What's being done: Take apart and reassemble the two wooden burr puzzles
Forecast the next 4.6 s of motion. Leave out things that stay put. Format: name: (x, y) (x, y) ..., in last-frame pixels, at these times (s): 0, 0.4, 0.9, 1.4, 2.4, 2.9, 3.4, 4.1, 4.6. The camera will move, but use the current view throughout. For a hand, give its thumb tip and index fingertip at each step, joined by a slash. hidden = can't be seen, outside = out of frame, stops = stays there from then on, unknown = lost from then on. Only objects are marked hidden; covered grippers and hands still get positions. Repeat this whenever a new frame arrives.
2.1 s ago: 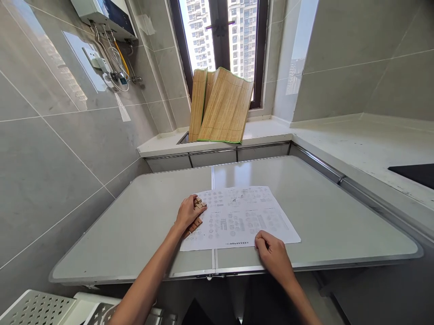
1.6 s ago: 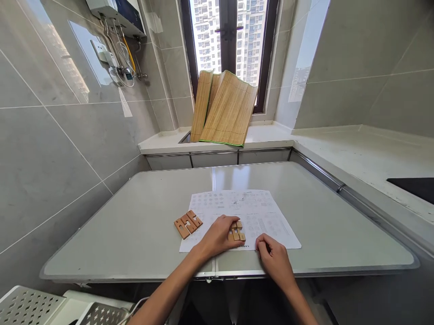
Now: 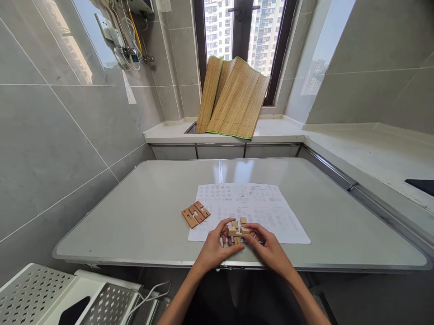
light notched wooden puzzle bar: (243, 222) (243, 222) (243, 222) (243, 222) (243, 228) (241, 231) (239, 234) (241, 237) (240, 238)
light notched wooden puzzle bar: (239, 231) (239, 232) (239, 232) (239, 232) (229, 223) (232, 228) (234, 230) (236, 233) (234, 235)
left hand: (244, 248)/(237, 220) (247, 255)/(241, 224) (245, 253)/(242, 227) (245, 254)/(242, 226) (238, 237)/(229, 215) (241, 243)/(235, 220) (247, 250)/(237, 224) (248, 255)/(241, 225) (245, 253)/(241, 226)
right hand: (245, 234)/(241, 227) (246, 234)/(243, 229) (246, 236)/(244, 229) (246, 234)/(243, 228) (246, 232)/(241, 224) (246, 236)/(242, 230) (245, 238)/(239, 232) (246, 241)/(242, 234) (245, 237)/(243, 241)

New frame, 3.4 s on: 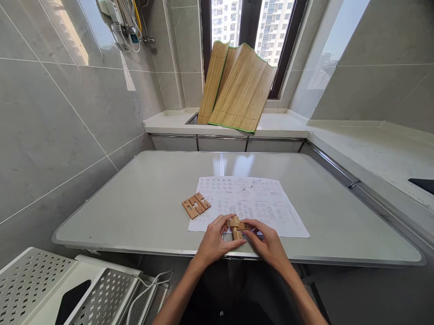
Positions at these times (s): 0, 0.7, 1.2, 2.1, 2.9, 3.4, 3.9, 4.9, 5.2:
light notched wooden puzzle bar: (237, 231) (239, 234) (239, 233) (270, 191) (278, 191) stops
light notched wooden puzzle bar: (240, 226) (241, 228) (240, 230) (270, 191) (278, 191) stops
light notched wooden puzzle bar: (235, 222) (236, 225) (234, 227) (270, 190) (278, 191) stops
brown slotted wooden puzzle slat: (190, 209) (190, 209) (190, 209) (190, 209) (190, 209) (190, 209) (195, 205) (231, 219) (241, 226)
brown slotted wooden puzzle slat: (197, 205) (197, 205) (197, 205) (197, 205) (197, 205) (197, 205) (199, 203) (236, 217) (247, 222)
brown slotted wooden puzzle slat: (203, 201) (203, 201) (203, 201) (203, 201) (203, 201) (203, 201) (203, 202) (239, 216) (250, 223)
left hand: (247, 242)/(238, 217) (248, 246)/(242, 217) (245, 244)/(242, 218) (239, 238)/(239, 225) (240, 234)/(240, 228) (213, 217)/(210, 207) (206, 210)/(195, 193) (241, 232)/(237, 203) (255, 242)/(251, 210)
right hand: (245, 230)/(240, 224) (246, 233)/(242, 226) (246, 229)/(243, 233) (273, 189)/(275, 191) (271, 216)/(271, 215) (272, 218)/(270, 219) stops

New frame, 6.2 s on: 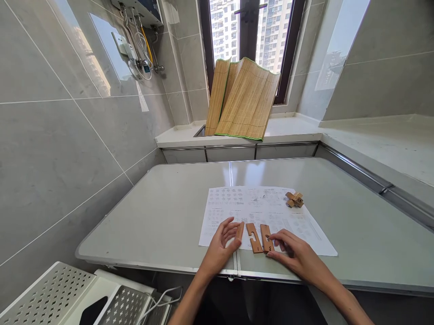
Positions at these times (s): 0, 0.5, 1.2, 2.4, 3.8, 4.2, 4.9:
brown slotted wooden puzzle slat: (239, 234) (226, 231) (226, 234) (235, 236) (237, 240) stops
brown slotted wooden puzzle slat: (267, 238) (233, 252) (236, 254) (249, 256) stops
left hand: (240, 239)/(235, 218) (212, 221)/(235, 224) (212, 227)/(234, 228) (228, 247)/(237, 227) (235, 256)/(239, 228) (235, 256)/(241, 228) (235, 250)/(243, 228)
right hand: (270, 251)/(269, 243) (236, 276)/(235, 257) (241, 274)/(239, 258) (250, 249)/(245, 253) (252, 248)/(247, 253) (253, 248)/(246, 251) (250, 246)/(246, 251)

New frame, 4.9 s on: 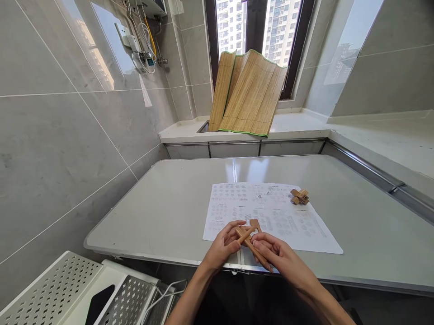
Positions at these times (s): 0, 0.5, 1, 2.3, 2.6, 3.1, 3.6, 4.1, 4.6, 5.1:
brown slotted wooden puzzle slat: (245, 236) (249, 239) (248, 239) (248, 243) (248, 243) (248, 242) (244, 241) (239, 230) stops
brown slotted wooden puzzle slat: (255, 248) (256, 247) (255, 247) (255, 251) (255, 251) (255, 250) (250, 246) (245, 244) (243, 246) (242, 249)
left hand: (240, 245)/(247, 223) (248, 260)/(247, 224) (243, 255)/(247, 224) (244, 268)/(245, 223) (243, 268)/(246, 224) (239, 250)/(247, 224) (242, 231)/(246, 237) (234, 223)/(236, 232) (232, 222)/(234, 234) (232, 223)/(233, 234)
right hand: (254, 240)/(250, 245) (255, 239)/(250, 244) (254, 238)/(247, 245) (254, 242)/(252, 247) (255, 242)/(251, 245) (255, 241)/(253, 242) (251, 243)/(252, 240) (257, 236)/(263, 230) (262, 231)/(263, 236) (264, 222)/(260, 231)

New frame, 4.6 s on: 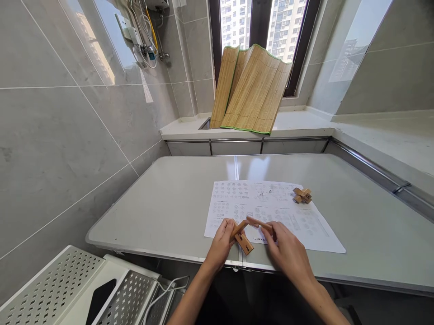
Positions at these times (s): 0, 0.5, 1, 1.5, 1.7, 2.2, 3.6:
brown slotted wooden puzzle slat: (239, 227) (240, 230) (238, 238) (234, 240) (236, 243) (235, 243) (315, 208)
brown slotted wooden puzzle slat: (259, 224) (265, 227) (247, 233) (241, 234) (239, 239) (231, 250) (315, 208)
brown slotted wooden puzzle slat: (244, 243) (243, 246) (242, 254) (239, 254) (241, 256) (235, 261) (315, 208)
left hand: (234, 219)/(236, 231) (234, 220)/(235, 231) (238, 225)/(242, 235) (235, 224)/(237, 237) (237, 226)/(240, 238) (232, 227)/(238, 238) (223, 226)/(223, 227)
right hand: (264, 229)/(265, 234) (267, 220)/(262, 229) (248, 228)/(238, 234) (250, 228)/(246, 233) (248, 233)/(246, 238) (241, 246)/(244, 251) (314, 219)/(329, 219)

